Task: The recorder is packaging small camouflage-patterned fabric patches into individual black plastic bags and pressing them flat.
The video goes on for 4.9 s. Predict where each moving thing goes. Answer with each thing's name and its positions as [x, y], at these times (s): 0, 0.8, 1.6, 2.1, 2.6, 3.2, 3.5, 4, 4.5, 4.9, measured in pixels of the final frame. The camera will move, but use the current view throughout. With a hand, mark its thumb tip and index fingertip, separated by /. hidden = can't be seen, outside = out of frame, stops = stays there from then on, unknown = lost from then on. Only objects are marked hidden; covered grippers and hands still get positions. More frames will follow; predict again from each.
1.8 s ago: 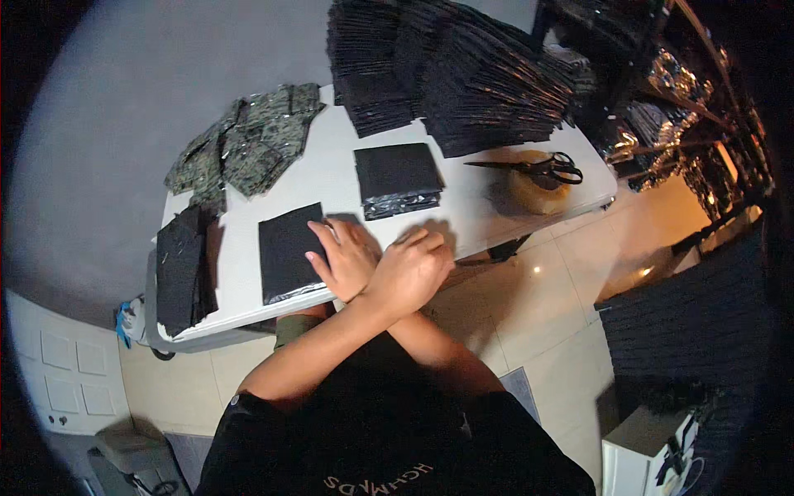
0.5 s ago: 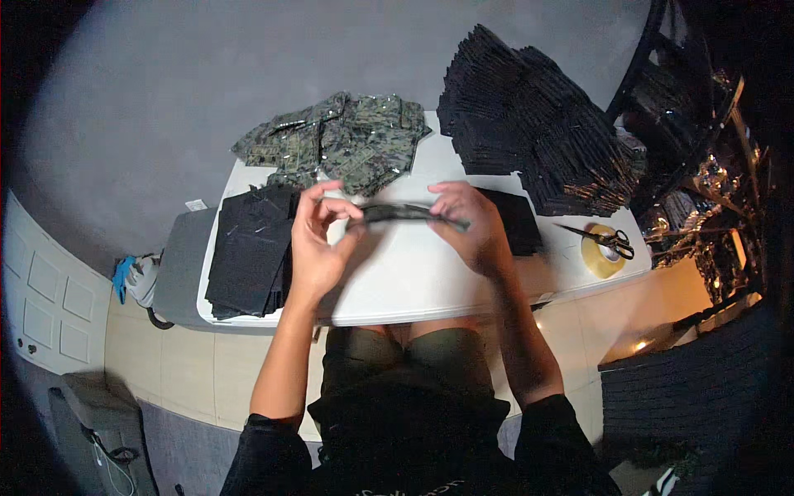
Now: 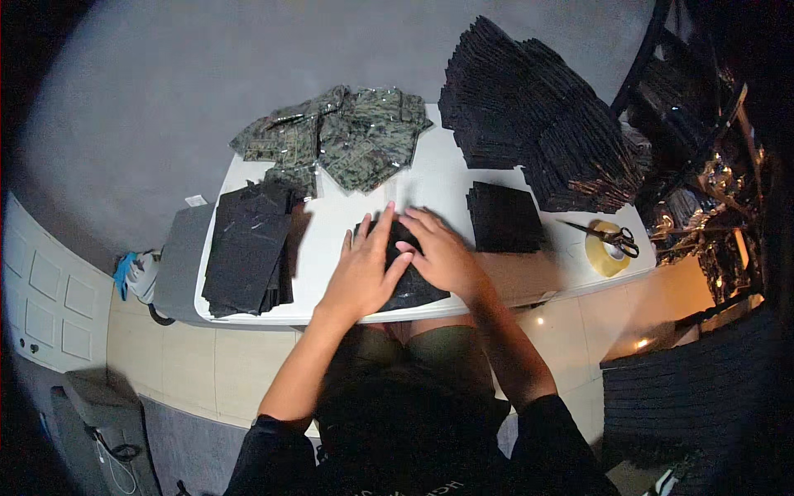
strip of clear tape: hidden [399, 210] [392, 276] [380, 243] [377, 245] [373, 248] [344, 235] [336, 234] [378, 250] [380, 253]
left hand: [404, 258]/[383, 208] [405, 276]/[384, 223] [371, 310]/[382, 284] [365, 277]/[368, 248] [363, 268]/[360, 244] [373, 286]/[360, 257] [354, 278]/[335, 245] [352, 279]/[333, 245] [391, 307]/[380, 265] [389, 310]/[377, 267]
right hand: [399, 253]/[396, 223] [391, 278]/[392, 234] [425, 306]/[424, 299] [418, 276]/[421, 270] [414, 270]/[420, 265] [415, 272]/[423, 266] [416, 272]/[424, 267] [421, 267]/[428, 263] [427, 266]/[429, 262] [405, 299]/[399, 272]

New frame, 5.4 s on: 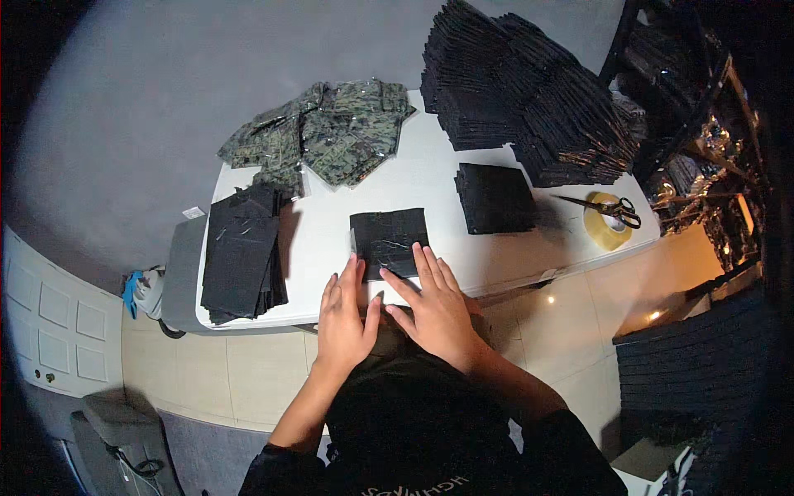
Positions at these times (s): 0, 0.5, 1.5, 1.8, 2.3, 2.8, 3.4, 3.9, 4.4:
left hand: [373, 299]/[351, 257] [350, 261]/[372, 253] [357, 253]/[373, 256] [364, 251]/[370, 255] [393, 283]/[391, 252] [377, 267]/[377, 241] [369, 238]/[375, 213] [365, 291]/[372, 260] [401, 259]/[385, 221]
right hand: [391, 308]/[385, 269] [389, 308]/[384, 270] [388, 306]/[403, 257] [388, 306]/[402, 257] [389, 306]/[403, 258] [391, 275]/[398, 243] [400, 242]/[392, 211] [418, 288]/[411, 265] [390, 257]/[396, 219]

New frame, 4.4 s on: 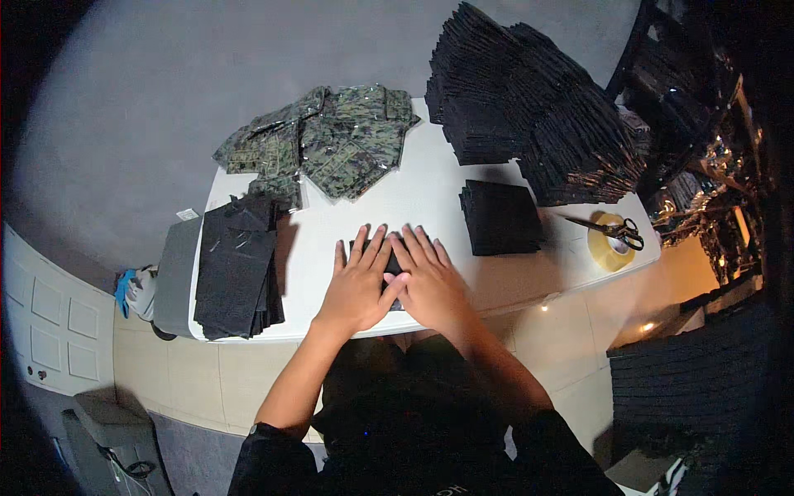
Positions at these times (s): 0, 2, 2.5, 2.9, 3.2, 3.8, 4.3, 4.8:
filled black plastic bag: [390, 264] [495, 206] [496, 205] [487, 208] [488, 214] [497, 213] [504, 213] [504, 213]
wrapped camouflage patch: hidden hidden hidden hidden hidden [350, 167] [352, 166] [345, 196]
left hand: [403, 279]/[386, 238] [459, 199]/[444, 182] [468, 204]/[441, 176] [505, 213]/[474, 178] [506, 224]/[473, 185] [461, 239]/[457, 216] [357, 256]/[365, 271] [351, 274]/[348, 270]
right hand: [392, 276]/[398, 236] [517, 223]/[525, 203] [513, 210]/[521, 184] [478, 209]/[482, 179] [480, 218]/[484, 186] [487, 224]/[484, 201] [372, 166]/[382, 145] [371, 202]/[388, 208]

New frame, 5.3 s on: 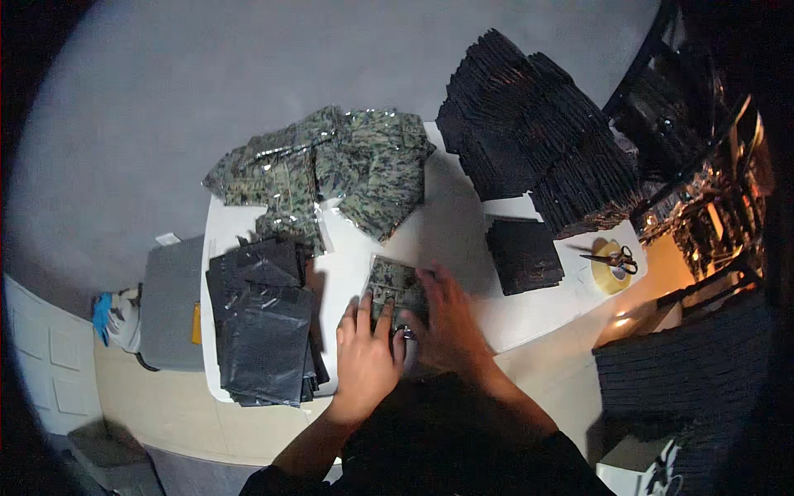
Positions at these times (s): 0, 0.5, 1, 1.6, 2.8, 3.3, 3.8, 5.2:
wrapped camouflage patch: [397, 295] [398, 302] [401, 295] [404, 302] [358, 315] [367, 338] stops
black plastic bag: [267, 337] [267, 337] [267, 337] [267, 337] [254, 344] [377, 334] [447, 316] [463, 319]
left hand: [398, 334]/[386, 305] [425, 333]/[397, 288] [408, 321]/[379, 279] [420, 318]/[394, 279] [297, 310]/[284, 311] [356, 329]/[351, 335] [395, 283]/[374, 301] [420, 300]/[415, 280]
right hand: [411, 310]/[432, 270] [396, 317]/[402, 272] [393, 319]/[400, 274] [406, 314]/[413, 273] [376, 329]/[378, 289] [392, 366]/[397, 326] [473, 288]/[472, 264] [421, 316]/[432, 308]

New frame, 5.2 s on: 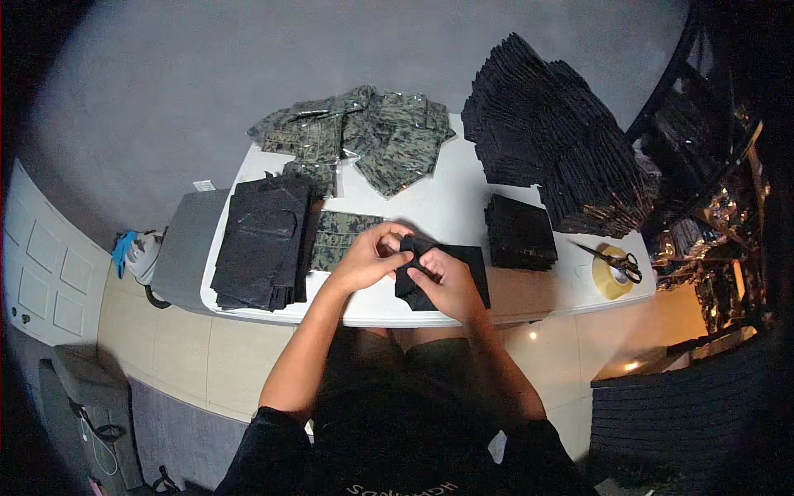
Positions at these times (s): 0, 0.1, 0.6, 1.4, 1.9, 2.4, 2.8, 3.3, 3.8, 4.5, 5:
wrapped camouflage patch: [342, 239] [342, 239] [351, 239] [350, 242] [355, 245] [372, 259] [379, 270] [377, 278] [374, 277] [382, 267] [373, 264]
black plastic bag: [444, 277] [446, 277] [454, 285] [456, 283] [458, 282] [450, 273] [447, 274] [449, 260] [449, 259] [445, 243] [420, 232]
left hand: [410, 255]/[409, 238] [408, 260]/[410, 237] [381, 246]/[377, 211] [383, 253]/[383, 220] [359, 230]/[357, 213] [364, 227]/[358, 219] [373, 240]/[377, 228] [381, 251]/[388, 246] [358, 268]/[346, 243] [356, 253]/[364, 242] [362, 256]/[353, 237]
right hand: [408, 271]/[421, 268] [415, 267]/[426, 266] [415, 265]/[425, 267] [411, 277]/[426, 271] [419, 265]/[430, 271] [406, 258]/[417, 256] [405, 257]/[414, 255] [404, 248]/[412, 248] [401, 255]/[411, 254] [404, 254]/[413, 252] [390, 253]/[398, 251]

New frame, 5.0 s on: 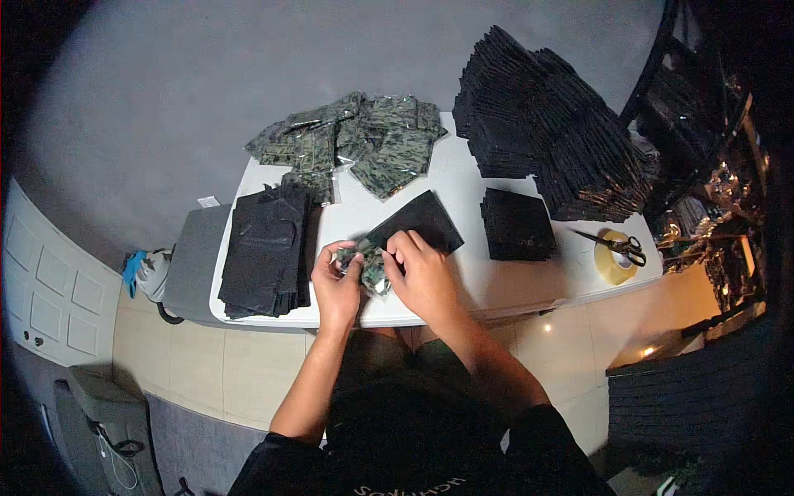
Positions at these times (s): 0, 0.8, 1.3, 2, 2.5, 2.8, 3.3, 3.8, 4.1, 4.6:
wrapped camouflage patch: [370, 264] [377, 249] [383, 248] [399, 202] [404, 180] [407, 176] [406, 180] [405, 217] hidden hidden
black plastic bag: [414, 231] [419, 232] [426, 237] [411, 248] [399, 241] [402, 234] [406, 228] [404, 242] [406, 241] [413, 219]
left hand: [363, 258]/[352, 240] [377, 245]/[350, 201] [385, 270]/[347, 230] [371, 240]/[378, 228] [362, 208]/[360, 193] [362, 201]/[362, 188] [363, 204]/[361, 189] [362, 234]/[364, 219] [366, 240]/[369, 222] [373, 211]/[374, 193]
right hand: [388, 253]/[395, 250] [389, 247]/[399, 245] [400, 234]/[408, 237] [430, 227]/[432, 204] [442, 197]/[449, 186] [445, 190]/[451, 178] [444, 190]/[452, 178] [442, 229]/[448, 220] [447, 228]/[451, 216] [451, 197]/[457, 186]

